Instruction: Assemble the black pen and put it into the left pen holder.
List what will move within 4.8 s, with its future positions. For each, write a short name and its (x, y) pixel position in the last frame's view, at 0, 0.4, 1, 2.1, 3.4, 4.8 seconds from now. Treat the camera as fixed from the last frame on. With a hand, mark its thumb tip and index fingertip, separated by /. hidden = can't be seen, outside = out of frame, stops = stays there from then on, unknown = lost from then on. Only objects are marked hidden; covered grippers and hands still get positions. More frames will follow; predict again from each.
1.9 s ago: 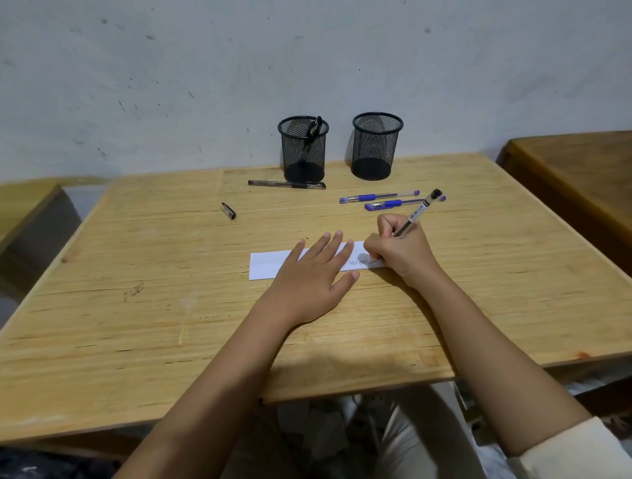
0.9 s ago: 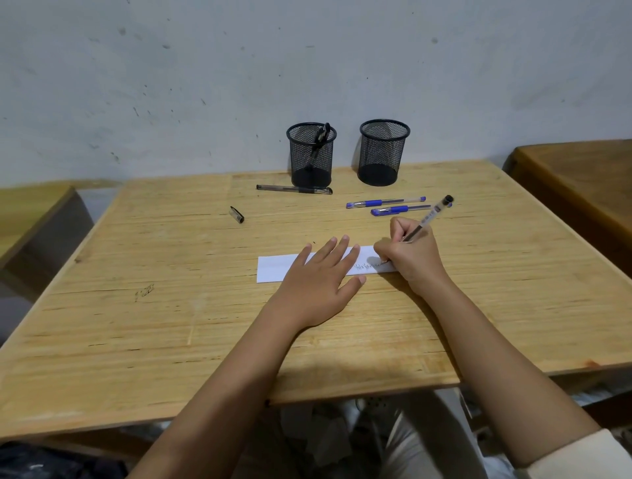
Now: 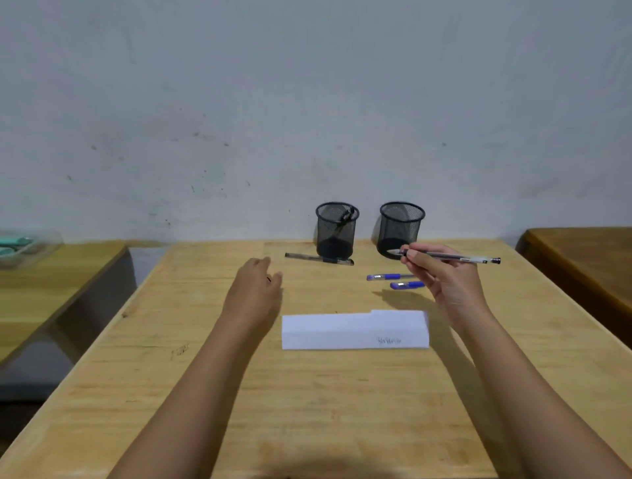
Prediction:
black gel pen: (446, 257) (412, 254) (404, 261) (394, 271) (352, 248) (357, 210)
black pen cap: (269, 279) (268, 275) (287, 275) (344, 271) (331, 225) (365, 203)
left hand: (278, 270)/(267, 258) (278, 275)/(267, 283) (291, 277)/(286, 271) (343, 277)/(345, 264) (328, 224)/(327, 211) (337, 219)/(334, 205)
right hand: (409, 255)/(408, 246) (378, 257)/(378, 249) (369, 265)/(367, 259) (363, 277)/(361, 263) (359, 273)/(354, 262) (351, 211)/(352, 206)

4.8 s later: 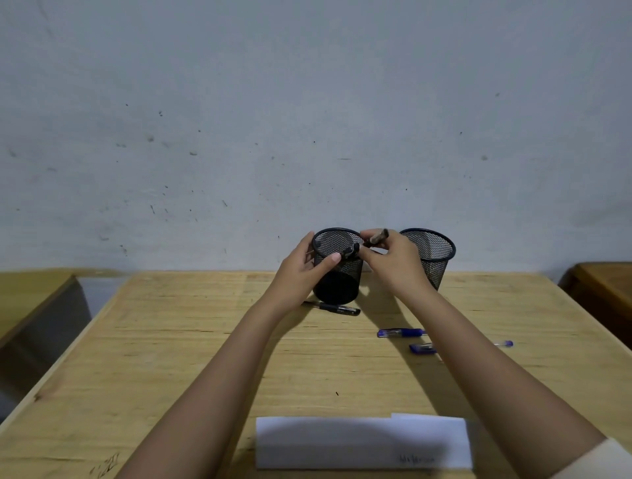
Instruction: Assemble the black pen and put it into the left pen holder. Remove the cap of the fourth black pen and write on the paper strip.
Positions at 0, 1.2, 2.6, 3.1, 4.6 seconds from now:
black gel pen: (367, 245) (357, 257) stops
black gel pen: (328, 307) (310, 310) (443, 388) (431, 377) (545, 395)
black pen cap: (350, 311) hidden (350, 361) (349, 365) (257, 373)
left hand: (340, 256)/(336, 238) (273, 345)/(261, 309) (341, 354)/(345, 347) (340, 362)/(346, 353) (260, 344)/(260, 334)
right hand: (359, 242)/(360, 234) (337, 317)/(335, 312) (370, 363)/(377, 347) (375, 352)/(375, 336) (448, 346)/(462, 342)

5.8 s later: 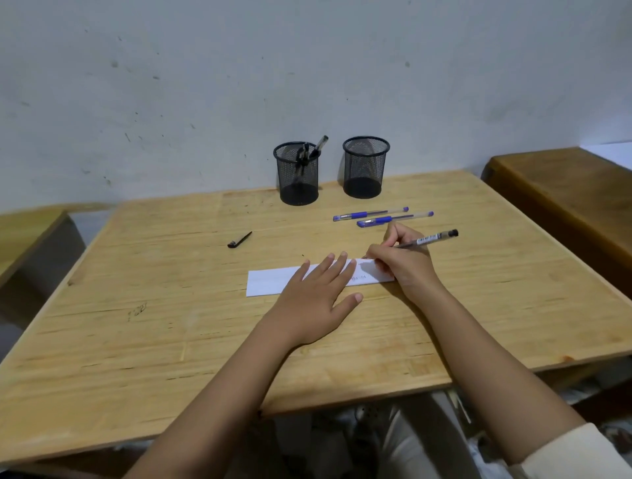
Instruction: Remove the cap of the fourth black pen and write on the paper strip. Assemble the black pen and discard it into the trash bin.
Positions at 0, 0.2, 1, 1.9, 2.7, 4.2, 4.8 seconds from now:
black gel pen: (419, 242) (418, 236) (409, 237) (412, 236) (419, 207) (418, 150) outside
black pen cap: (239, 240) (239, 240) (239, 240) (239, 240) hidden (359, 137) (577, 76)
left hand: (358, 293)/(355, 257) (357, 293)/(356, 257) (358, 292)/(360, 259) (359, 292)/(360, 259) (247, 219)/(243, 210) (358, 154)/(362, 140) (574, 98)/(587, 83)
right hand: (370, 253)/(388, 251) (370, 258)/(391, 255) (367, 258)/(385, 256) (371, 259)/(389, 258) (389, 205)/(388, 198) (391, 157)/(389, 143) (626, 89)/outside

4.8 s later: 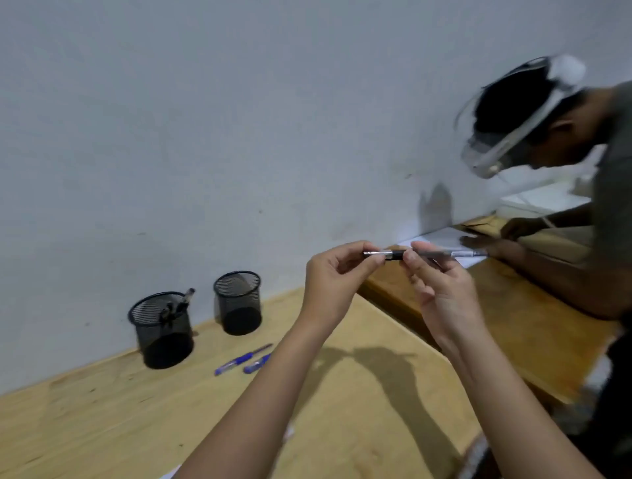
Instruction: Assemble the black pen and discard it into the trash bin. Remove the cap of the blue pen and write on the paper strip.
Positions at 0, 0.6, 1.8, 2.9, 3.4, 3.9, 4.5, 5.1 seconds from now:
black gel pen: (427, 255) outside outside hidden hidden hidden hidden hidden
black pen cap: (376, 254) outside hidden hidden hidden hidden hidden hidden
blue gel pen: (263, 362) (263, 362) (263, 362) (263, 362) (263, 362) (278, 354) (196, 359) (180, 368)
blue pen cap: (252, 368) (252, 368) (252, 368) (252, 368) (252, 368) (252, 361) (165, 361) (129, 370)
left hand: (380, 259)/(384, 255) (482, 429)/(464, 393) (495, 396)/(470, 362) (371, 338)/(343, 301) (164, 398)/(142, 368) (129, 429)/(106, 405) (163, 350)/(179, 357) (130, 373)/(131, 364)
right hand: (406, 256)/(412, 246) (615, 475)/(608, 453) outside (500, 367)/(514, 337) (288, 346)/(287, 321) (268, 357)/(260, 357) (185, 356)/(175, 357) (193, 358)/(193, 358)

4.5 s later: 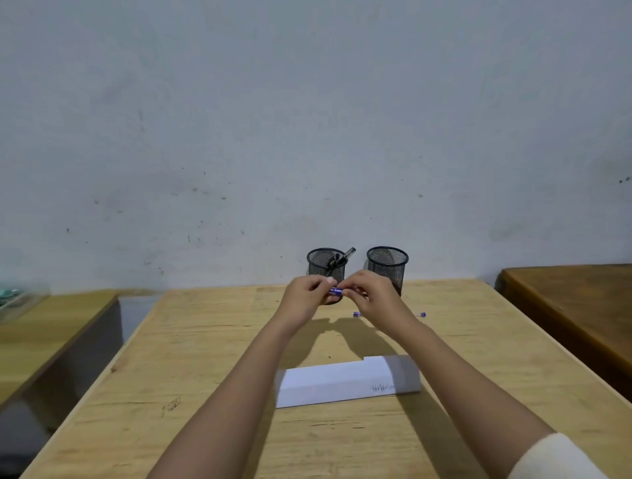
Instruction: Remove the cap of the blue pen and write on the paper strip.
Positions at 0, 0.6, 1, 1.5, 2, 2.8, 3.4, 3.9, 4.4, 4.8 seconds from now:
blue gel pen: (355, 293) (347, 293) (360, 287) (366, 284) (411, 274) (411, 284) (438, 340) (434, 346) (426, 336) (422, 335)
blue pen cap: (331, 290) (311, 287) (323, 291) (324, 289) (258, 320) (274, 334) stops
left hand: (332, 281)/(341, 291) (312, 288)/(314, 282) (320, 293)/(322, 288) (320, 291)/(322, 286) (253, 325)/(252, 321) (334, 325)/(341, 323) (380, 406)/(378, 364) (382, 401)/(373, 354) stops
right hand: (345, 292)/(338, 291) (352, 293)/(352, 293) (345, 289)/(348, 282) (339, 289)/(340, 283) (380, 278)/(383, 273) (375, 290)/(381, 285) (396, 346)/(403, 343) (391, 348)/(412, 350) (387, 354)/(406, 353) (386, 353)/(403, 353)

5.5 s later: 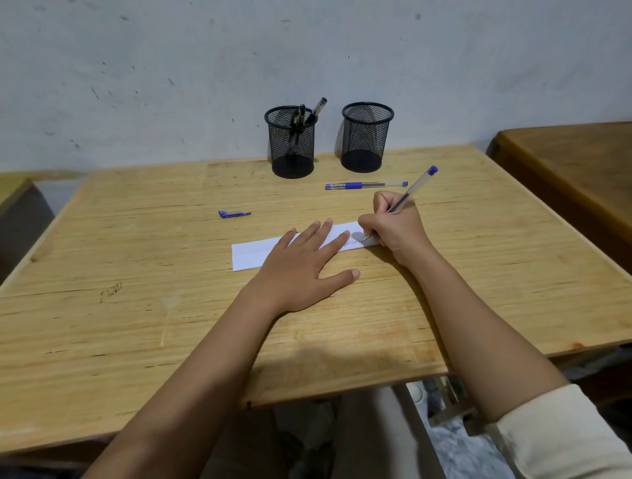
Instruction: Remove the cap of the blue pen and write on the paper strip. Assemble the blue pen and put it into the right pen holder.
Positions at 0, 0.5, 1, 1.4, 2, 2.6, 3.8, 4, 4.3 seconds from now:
blue gel pen: (405, 198) (407, 199) (432, 205) (427, 186) (412, 152) (361, 142) (428, 127) (417, 122) (393, 130)
blue pen cap: (234, 213) (234, 213) (234, 213) (234, 213) (241, 218) (292, 166) (350, 145) (346, 135) (336, 120)
left hand: (354, 271)/(350, 228) (354, 270)/(350, 229) (356, 270)/(349, 227) (308, 213)/(303, 183) (237, 214)/(242, 214) (293, 172)/(294, 153) (341, 140)/(344, 131) (336, 128)/(339, 120) (323, 108)/(327, 100)
right hand: (363, 225)/(380, 220) (364, 223)/(384, 219) (382, 203)/(407, 204) (386, 179)/(391, 172) (377, 153)/(378, 144) (324, 151)/(323, 142) (381, 127)/(378, 118) (378, 124)/(371, 112) (408, 142)/(407, 127)

